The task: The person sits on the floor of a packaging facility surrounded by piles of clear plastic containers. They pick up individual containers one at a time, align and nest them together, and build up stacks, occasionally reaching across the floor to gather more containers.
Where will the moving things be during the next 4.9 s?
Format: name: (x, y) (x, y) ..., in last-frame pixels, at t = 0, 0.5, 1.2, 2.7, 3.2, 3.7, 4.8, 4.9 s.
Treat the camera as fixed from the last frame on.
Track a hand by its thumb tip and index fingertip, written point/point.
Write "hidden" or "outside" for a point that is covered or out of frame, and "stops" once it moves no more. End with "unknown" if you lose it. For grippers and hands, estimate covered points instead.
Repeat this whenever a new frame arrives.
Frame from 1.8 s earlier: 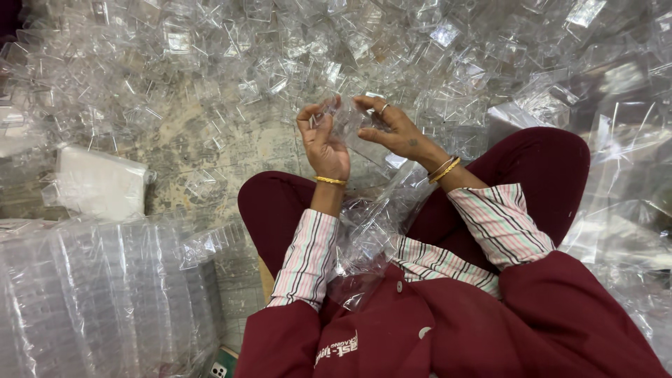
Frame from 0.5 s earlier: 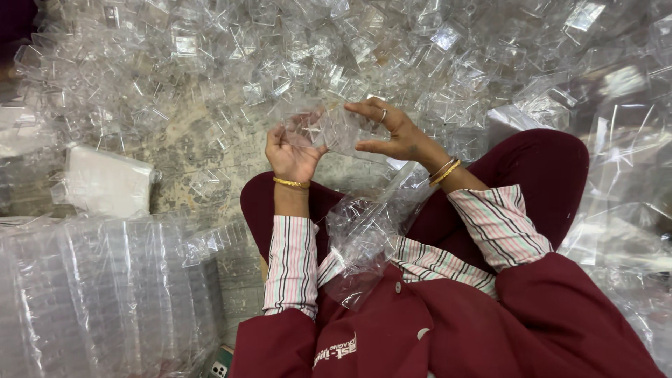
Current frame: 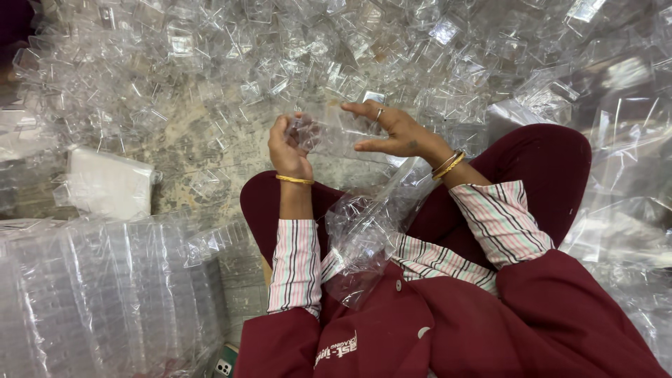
stack of clear plastic containers: (336, 134) (363, 121) (361, 117) (407, 110) (405, 108) (383, 112) (359, 118) (361, 113)
left hand: (280, 120)/(297, 115) (354, 128)/(329, 102) (357, 116)/(308, 96) (312, 122)/(322, 111) (330, 126)/(320, 134) (350, 128)/(320, 97) (297, 143)/(244, 126) (244, 166)/(196, 164)
right hand: (357, 151)/(344, 107) (380, 113)/(358, 85) (377, 114)/(359, 81) (440, 101)/(373, 100) (439, 99)/(373, 94) (401, 114)/(374, 85) (374, 118)/(363, 84) (381, 108)/(370, 75)

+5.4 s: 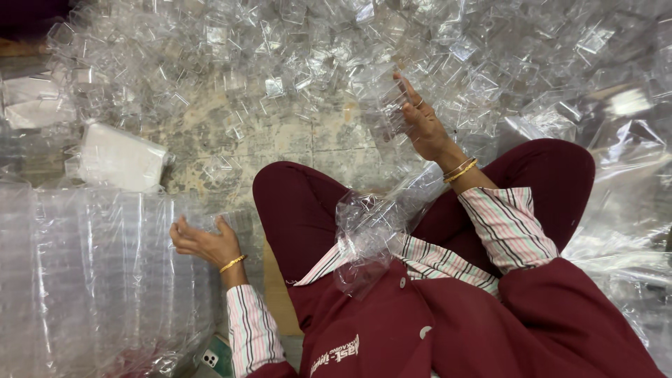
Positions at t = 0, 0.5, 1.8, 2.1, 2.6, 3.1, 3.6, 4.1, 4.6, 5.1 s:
stack of clear plastic containers: (385, 108) (374, 115) (367, 137) (315, 146) (326, 200) (346, 211) (317, 205) (324, 201) hidden hidden
stack of clear plastic containers: (215, 224) (221, 208) (299, 210) (289, 216) (263, 245) (257, 264) (260, 272) hidden hidden hidden
clear plastic packing bag: (378, 228) (378, 228) (378, 228) (378, 228) (386, 217) (362, 233) (335, 210) (338, 202) (355, 221) (377, 212)
left hand: (219, 216)/(178, 216) (248, 199)/(201, 209) (309, 233)/(286, 189) (312, 236)/(280, 193) (283, 269)/(256, 226) (274, 278)/(254, 239) (253, 281)/(242, 255) (290, 247)/(281, 228) (250, 228)/(254, 221) (454, 173)/(473, 159)
right hand: (407, 106)/(396, 76) (391, 122)/(388, 87) (364, 180)/(334, 189) (382, 209)/(408, 168) (372, 201)/(361, 197) (385, 191)/(349, 181) (279, 260)/(247, 256) (261, 269)/(239, 274) (297, 233)/(291, 203) (334, 254)/(337, 241)

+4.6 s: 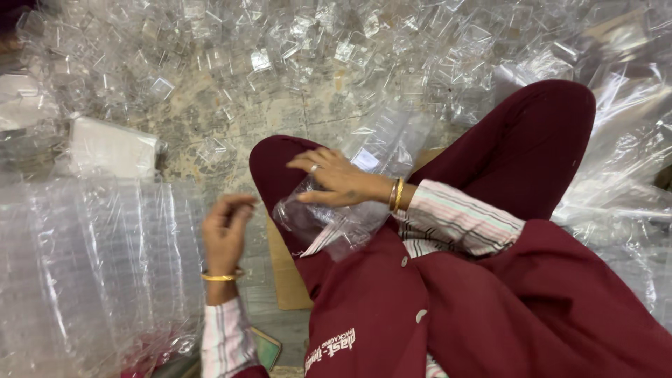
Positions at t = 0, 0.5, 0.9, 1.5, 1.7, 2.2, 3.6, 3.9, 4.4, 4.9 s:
clear plastic packing bag: (357, 184) (379, 178) (379, 183) (377, 171) stops
stack of clear plastic containers: hidden hidden hidden hidden (379, 73) (402, 64) (372, 80) (364, 88) (357, 100) (368, 83)
left hand: (253, 206)/(256, 199) (451, 135)/(469, 119) (429, 102)/(438, 97) (340, 72)/(350, 60) (350, 93)/(359, 82) (320, 88)/(313, 77) (319, 81)/(297, 53) (306, 94)/(330, 72) (322, 86)/(330, 65) (334, 85)/(309, 59)
right hand: (300, 206)/(291, 178) (338, 226)/(340, 214) (325, 228)/(332, 220) (381, 89)/(397, 57) (378, 82)/(392, 60) (404, 77)/(422, 34) (387, 92)/(384, 55) (378, 114)/(372, 77) (370, 134)/(369, 79) (388, 97)/(381, 63)

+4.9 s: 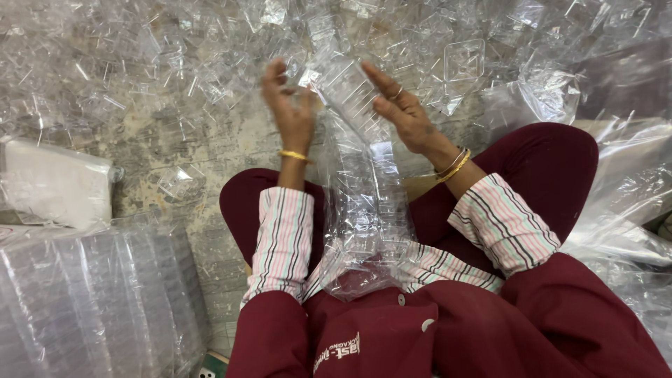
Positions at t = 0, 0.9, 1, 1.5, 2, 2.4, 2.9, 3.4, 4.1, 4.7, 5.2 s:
stack of clear plastic containers: (352, 97) (331, 100) (335, 96) (335, 106) (200, 189) (189, 258) (190, 270) stops
stack of clear plastic containers: hidden hidden hidden hidden hidden hidden hidden hidden hidden (404, 64) (379, 77)
left hand: (314, 87)/(284, 59) (309, 94)/(284, 71) (322, 96)/(297, 67) (340, 126)/(344, 86) (208, 187)/(175, 171) (204, 226)/(169, 250) (227, 243)/(193, 262) (315, 96)/(298, 72) (305, 96)/(276, 66) (338, 141)/(349, 100) (352, 134)/(335, 93)
right hand: (374, 105)/(365, 67) (359, 120)/(348, 88) (362, 117)/(356, 80) (408, 104)/(409, 48) (380, 98)/(389, 67) (406, 89)/(406, 77) (405, 98)/(396, 82) (399, 120)/(381, 100) (407, 141)/(405, 123) (406, 81)/(424, 36) (382, 85)/(394, 58)

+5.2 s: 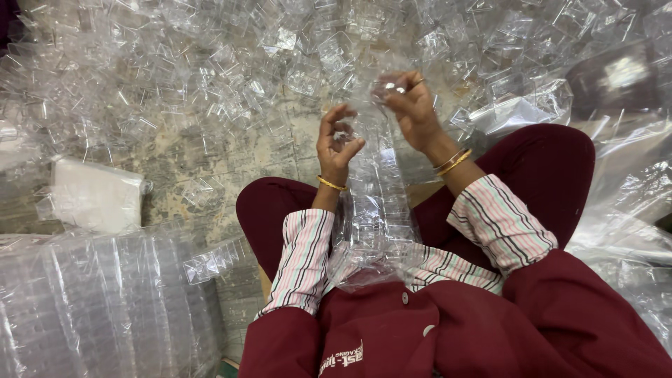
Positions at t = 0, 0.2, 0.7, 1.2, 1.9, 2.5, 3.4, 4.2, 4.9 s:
stack of clear plastic containers: (386, 90) (365, 104) (345, 133) (348, 149) (356, 118) (355, 101) (347, 114) (347, 123) (341, 113)
left hand: (363, 144)/(346, 107) (357, 140)/(331, 103) (327, 130)/(321, 99) (331, 122)/(349, 113) (297, 84)/(274, 69) (339, 110)/(310, 77) (319, 125)/(317, 103) (317, 121)/(294, 103) (289, 124)/(243, 116)
right hand: (390, 97)/(400, 73) (370, 119)/(378, 76) (372, 139)/(346, 116) (359, 170)/(339, 119) (360, 121)/(356, 92) (365, 109)/(367, 81) (355, 130)/(358, 91) (357, 137)/(360, 107) (349, 134)/(349, 98)

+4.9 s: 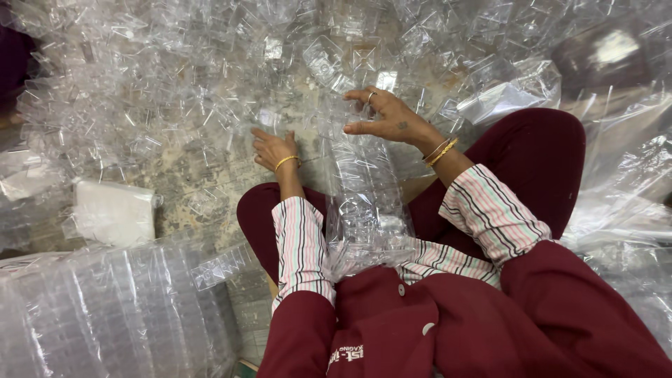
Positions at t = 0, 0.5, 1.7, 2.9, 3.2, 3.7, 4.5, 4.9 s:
stack of clear plastic containers: (223, 268) (223, 268) (223, 268) (223, 268) (222, 268) (202, 250) (157, 309) (237, 309)
stack of clear plastic containers: (338, 113) (336, 113) (337, 129) (379, 78) (387, 75) (370, 129) (299, 218) (340, 172)
left hand: (293, 129)/(248, 124) (275, 134)/(250, 119) (336, 127)/(290, 108) (231, 248)/(190, 255) (241, 236)/(195, 259) (243, 217)/(205, 228) (199, 299)/(126, 251) (284, 282)/(251, 235)
right hand: (347, 133)/(346, 98) (344, 129)/(347, 94) (357, 137)/(348, 101) (408, 70)/(375, 62) (419, 72)/(393, 50) (384, 142)/(381, 95) (352, 214)/(334, 190) (359, 168)/(327, 206)

